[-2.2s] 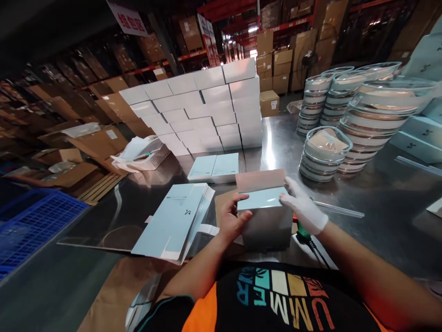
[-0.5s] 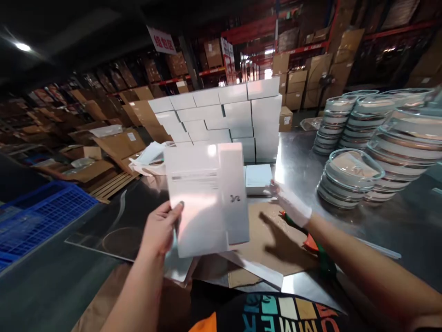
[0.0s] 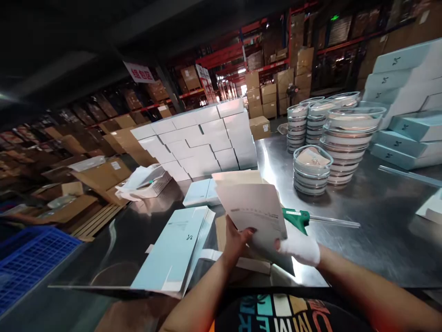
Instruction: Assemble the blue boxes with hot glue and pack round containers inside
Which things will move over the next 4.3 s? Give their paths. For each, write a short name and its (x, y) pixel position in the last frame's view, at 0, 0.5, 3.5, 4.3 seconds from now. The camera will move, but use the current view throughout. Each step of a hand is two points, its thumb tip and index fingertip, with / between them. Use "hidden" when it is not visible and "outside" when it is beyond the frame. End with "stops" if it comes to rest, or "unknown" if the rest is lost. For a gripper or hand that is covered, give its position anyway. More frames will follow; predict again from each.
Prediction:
green hot glue gun: (297, 219) (297, 219) (296, 225) (305, 229)
light blue cardboard box: (254, 217) (254, 223) (253, 241) (260, 233)
left hand: (254, 230)/(239, 205) (250, 243)/(237, 221) (236, 216)/(231, 206) (251, 238)/(252, 226)
right hand: (275, 230)/(257, 202) (271, 223)/(263, 203) (291, 209)/(303, 222) (283, 230)/(272, 219)

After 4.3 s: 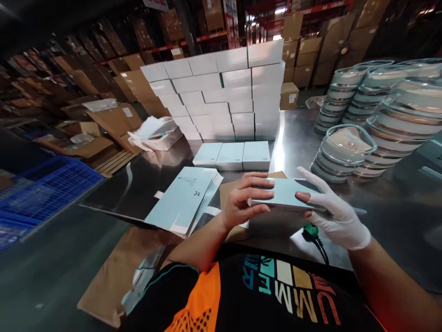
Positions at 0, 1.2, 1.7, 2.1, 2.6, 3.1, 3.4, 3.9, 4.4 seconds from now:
green hot glue gun: (311, 231) (311, 231) (311, 231) (311, 231) (311, 231) (306, 204) (330, 212) hidden hidden
light blue cardboard box: (282, 207) (263, 164) (269, 188) (286, 204) (267, 213) (228, 199) (246, 196) (278, 200) (277, 204)
round clear container: (349, 142) (367, 136) (349, 184) (281, 192) hidden hidden hidden hidden hidden
left hand: (271, 209)/(272, 198) (247, 188)/(228, 168) (261, 207)/(247, 185) (267, 226)/(254, 198) (257, 228)/(249, 199) (214, 203)/(210, 193) (233, 196)/(230, 185) (271, 196)/(263, 184) (272, 202)/(263, 188)
right hand: (305, 210)/(297, 196) (368, 136)/(370, 145) (366, 168)/(358, 175) (315, 213)/(324, 183) (287, 197)/(288, 185) (308, 221)/(317, 205) (331, 229)/(334, 219) unknown

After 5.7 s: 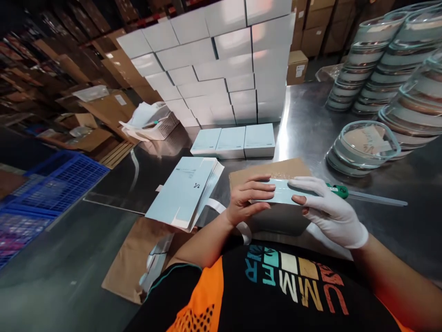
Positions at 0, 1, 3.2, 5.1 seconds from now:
light blue cardboard box: (280, 203) (289, 140) (303, 134) (303, 134)
light blue cardboard box: (183, 191) (183, 191) (298, 210) (294, 184)
left hand: (270, 208)/(276, 195) (232, 155)/(221, 139) unknown
right hand: (302, 208)/(293, 198) (292, 138)/(295, 138) (356, 230)/(309, 170) unknown

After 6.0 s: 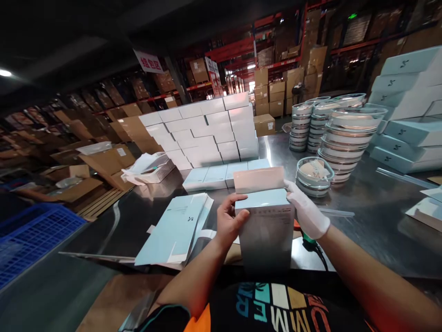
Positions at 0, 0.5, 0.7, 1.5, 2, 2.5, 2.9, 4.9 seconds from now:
green hot glue gun: (307, 238) (307, 238) (307, 238) (307, 238) (307, 238) (307, 238) (307, 238) (308, 195)
light blue cardboard box: (265, 226) (257, 218) (256, 216) (279, 166) (312, 167) (276, 188) (263, 213) (257, 214)
round clear container: (315, 170) (315, 170) (315, 170) (312, 173) (344, 179) (359, 155) (263, 201) hidden
left hand: (250, 211)/(246, 199) (247, 216)/(251, 211) (247, 215)/(251, 209) (269, 186)/(268, 185) (289, 184)/(294, 184) (255, 212)/(244, 193) (261, 243)/(251, 219) (252, 212)/(244, 203)
right hand: (281, 190)/(271, 178) (277, 215)/(268, 208) (275, 213)/(265, 205) (314, 178)/(313, 177) (333, 181)/(329, 180) (401, 147)/(395, 148) (297, 205)/(304, 166) (292, 205)/(295, 209)

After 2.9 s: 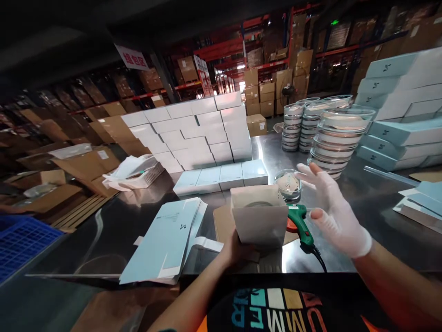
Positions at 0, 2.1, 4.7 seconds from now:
green hot glue gun: (299, 221) (306, 197) (304, 217)
left hand: (259, 248)/(247, 223) (250, 218)/(241, 208) unknown
right hand: (298, 211)/(303, 169) (290, 208)/(292, 212) (265, 254)/(254, 248)

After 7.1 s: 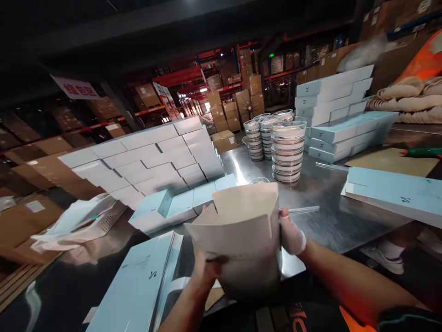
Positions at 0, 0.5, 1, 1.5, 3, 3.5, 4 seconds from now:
green hot glue gun: (279, 218) (279, 218) (279, 218) (271, 217) (266, 221) (272, 245) (272, 245)
light blue cardboard box: (238, 240) (229, 240) (224, 248) (221, 239) (232, 241) (240, 244) (235, 240)
left hand: (220, 266)/(228, 231) (231, 250)/(198, 226) unknown
right hand: (278, 206)/(251, 203) (248, 238)/(233, 202) (238, 228)/(236, 221) (266, 221)/(267, 211) (261, 207)/(265, 222) (240, 215)/(239, 199) (248, 229)/(238, 227)

